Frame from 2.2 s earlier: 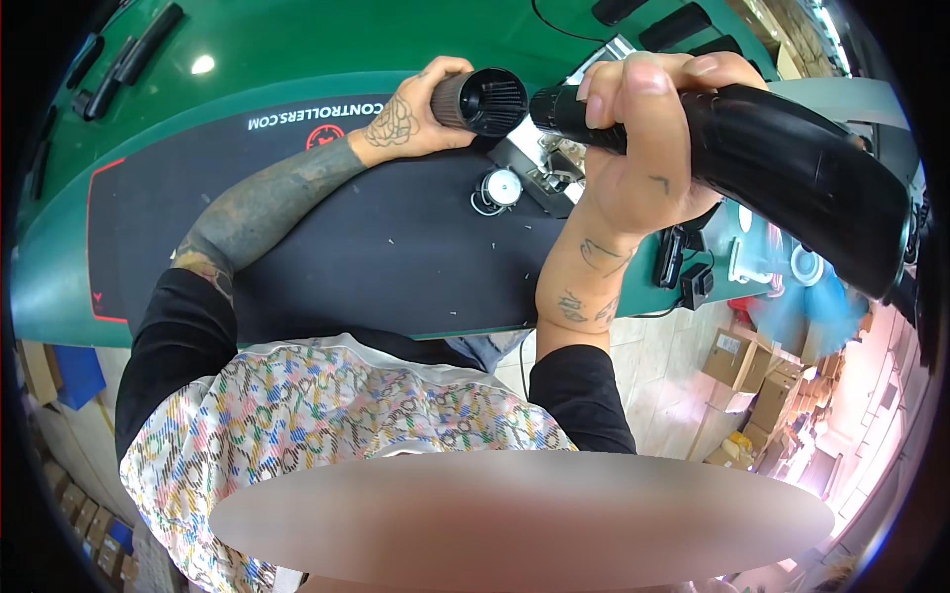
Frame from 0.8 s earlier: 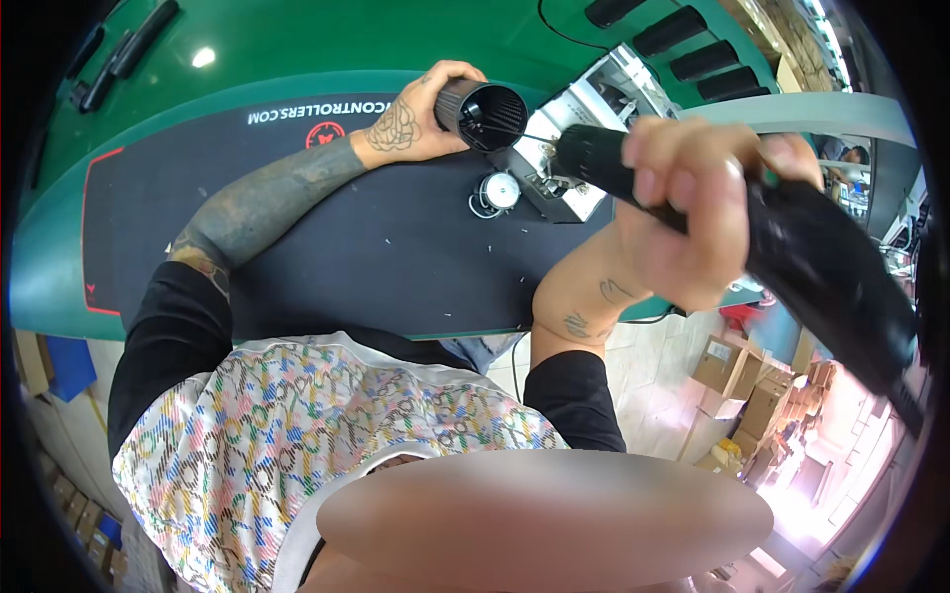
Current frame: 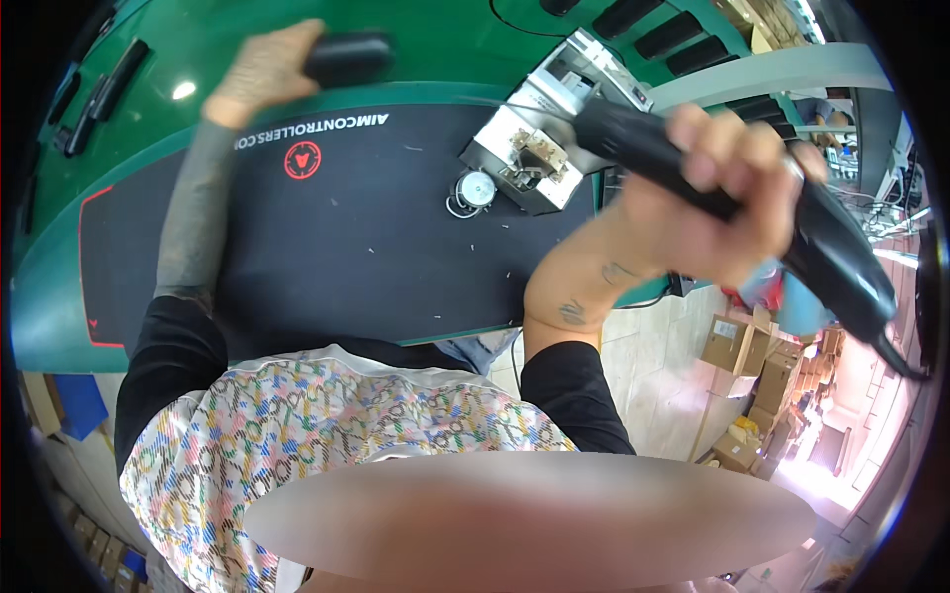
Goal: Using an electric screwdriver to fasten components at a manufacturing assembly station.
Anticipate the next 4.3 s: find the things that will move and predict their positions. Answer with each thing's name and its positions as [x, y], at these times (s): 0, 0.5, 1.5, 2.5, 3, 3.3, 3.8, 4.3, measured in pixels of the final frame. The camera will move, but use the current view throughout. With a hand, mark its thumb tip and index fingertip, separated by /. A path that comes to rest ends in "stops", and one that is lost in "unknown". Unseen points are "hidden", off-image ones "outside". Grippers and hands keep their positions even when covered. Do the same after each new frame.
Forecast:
black electric screwdriver: [742, 200] [758, 173] [803, 313] [674, 136] [760, 298] [740, 170] [730, 260] [682, 129]
black cylindrical housing: [346, 59] [109, 73] stops
black cylindrical housing: hidden hidden [394, 37] [458, 137] [453, 107] [451, 120] stops
left hand: [298, 79]/[309, 34] [442, 40]/[442, 2] [437, 70]/[427, 53] [445, 159]/[459, 105] [440, 136]/[438, 81] [439, 143]/[442, 87] [438, 155]/[452, 97] [442, 151]/[455, 91]
right hand: [776, 173]/[814, 152] [724, 139]/[744, 92] [829, 342]/[859, 300] [588, 75]/[649, 38] [799, 330]/[833, 291] [717, 138]/[747, 85] [782, 284]/[802, 251] [595, 70]/[651, 36]

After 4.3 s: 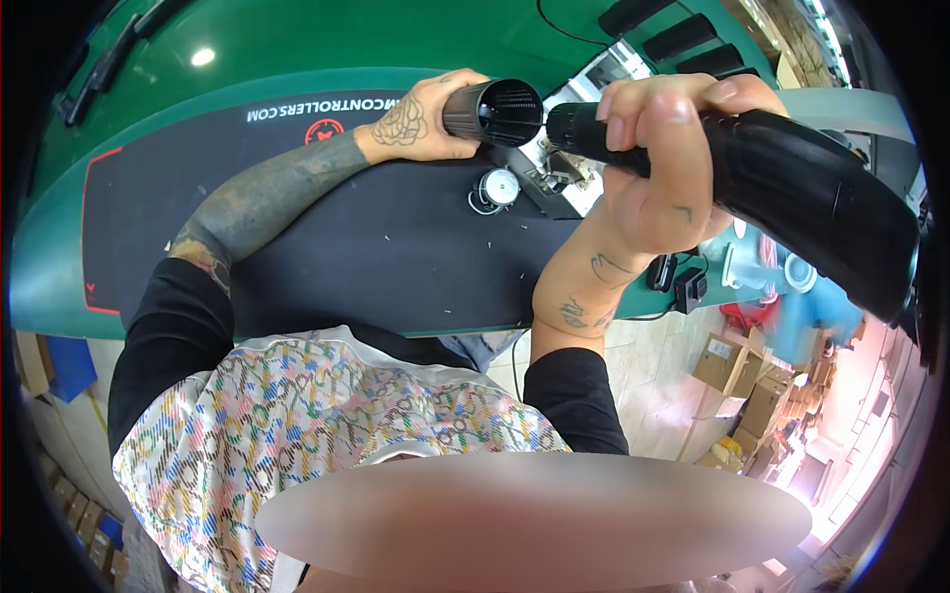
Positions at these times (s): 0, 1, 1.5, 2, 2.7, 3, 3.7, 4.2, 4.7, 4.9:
black electric screwdriver: [735, 170] [780, 306] [731, 185] [715, 166] [744, 242] [784, 312] [754, 286] [703, 176] [788, 280] [769, 197]
black cylindrical housing: [491, 113] [484, 116] [485, 118] [485, 118] [491, 99] [498, 104] [479, 115] [482, 106] [323, 13] outside
left hand: [476, 144]/[497, 86] [470, 135]/[491, 84] [485, 141]/[489, 90] [483, 145]/[492, 88] [490, 130]/[492, 72] [484, 129]/[496, 69] [479, 141]/[481, 87] [482, 138]/[483, 80] [313, 33]/outside [394, 22]/outside
right hand: [662, 98]/[721, 77] [828, 347]/[854, 299] [661, 133]/[732, 92] [641, 117]/[706, 70] [696, 216]/[745, 194] [798, 317]/[832, 281] [774, 326]/[827, 278] [616, 113]/[684, 79] [783, 239]/[842, 227] [725, 157]/[768, 127]

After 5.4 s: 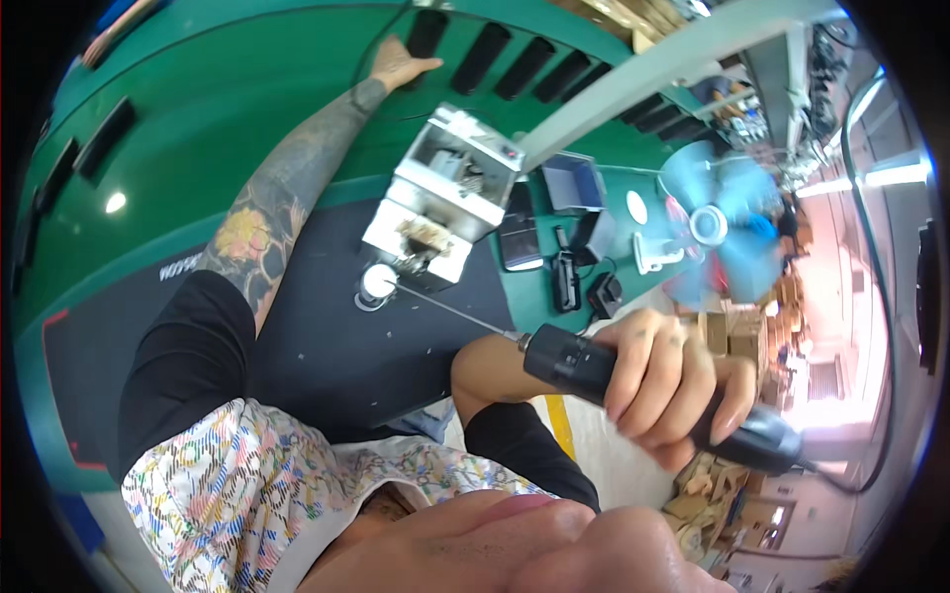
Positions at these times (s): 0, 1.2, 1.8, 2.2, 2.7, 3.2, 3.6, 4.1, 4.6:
black electric screwdriver: [661, 397] [508, 269] [489, 253] [609, 312] [635, 351] [526, 229] [515, 234] [573, 231] [595, 356]
black cylindrical housing: [426, 33] [336, 261] [340, 259] [324, 235] [328, 251] [328, 251] stops
left hand: [440, 66]/[402, 46] [367, 257]/[365, 208] [364, 256]/[368, 204] [364, 233]/[349, 183] [359, 244]/[355, 193] [359, 246]/[355, 193] [358, 242]/[353, 189] [360, 243]/[352, 196] [368, 244]/[350, 199]
right hand: [680, 458]/[721, 418] [439, 232]/[454, 230] [409, 217]/[437, 183] [601, 298]/[664, 241] [718, 392]/[741, 334] [455, 193]/[496, 148] [510, 238]/[548, 198] [523, 208]/[563, 156] [651, 401]/[699, 349]

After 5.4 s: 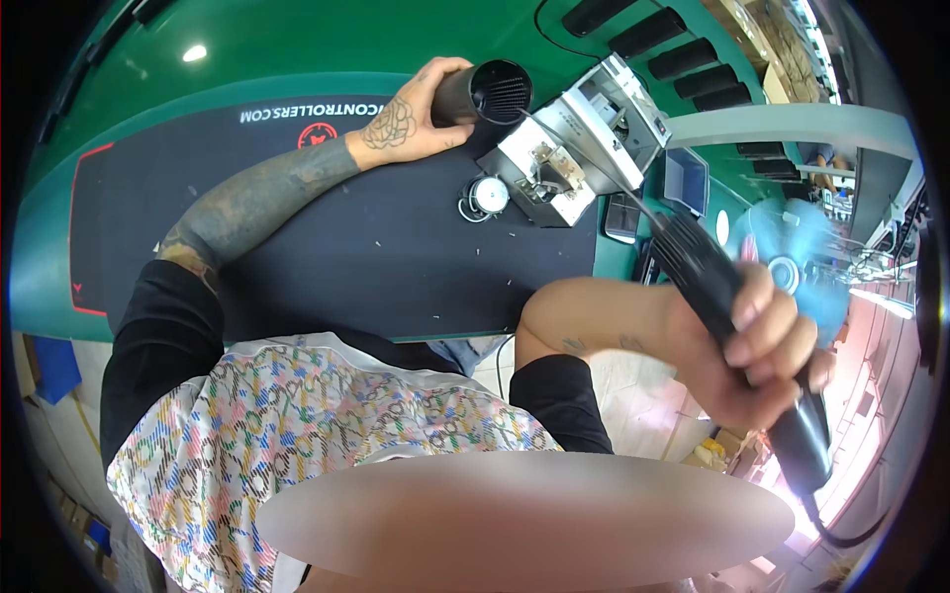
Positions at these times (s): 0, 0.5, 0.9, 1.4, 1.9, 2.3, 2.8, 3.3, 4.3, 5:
black electric screwdriver: [750, 341] [753, 258] [732, 277] [684, 177] [770, 277] [771, 223] [777, 346] [771, 344] [716, 208] [749, 352]
black cylindrical housing: [482, 95] [473, 125] [471, 123] [468, 110] [394, 36] [130, 24] stops
black cylindrical housing: [646, 33] [646, 33] [646, 33] [646, 33] [646, 33] [646, 33] [646, 33] [677, 37] [497, 134] [483, 111]
left hand: [468, 131]/[469, 68] [475, 140]/[475, 91] [471, 141]/[471, 90] [473, 140]/[472, 84] [354, 57]/[364, 14] [449, 32]/[455, 2] [614, 62]/[603, 17] [594, 75]/[586, 60] [471, 166]/[489, 108] [468, 142]/[475, 83]
right hand: [783, 388]/[821, 363] [785, 264]/[815, 213] [739, 299]/[801, 265] [606, 122]/[672, 83] [776, 240]/[821, 230] [711, 168]/[761, 146] [795, 411]/[830, 365] [793, 405]/[827, 359] [654, 135]/[711, 118] [787, 379]/[813, 369]

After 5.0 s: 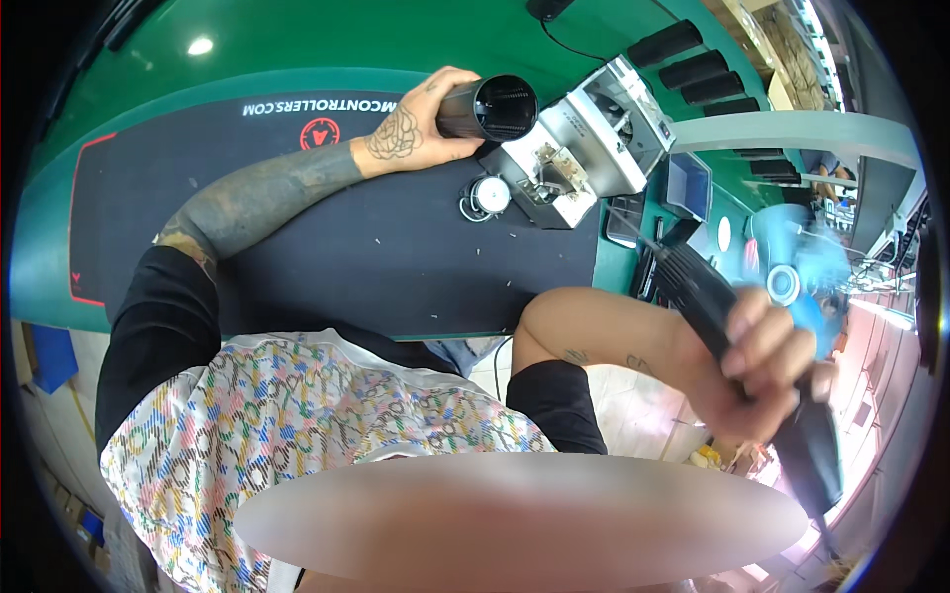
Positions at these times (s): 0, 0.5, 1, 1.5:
black electric screwdriver: [750, 363] [760, 348] [736, 208] [733, 222]
black cylindrical housing: [487, 108] [486, 115] [501, 129] [486, 121]
right hand: [787, 391]/[814, 382] [811, 397]/[840, 361] [694, 127]/[744, 127] [681, 137]/[740, 137]

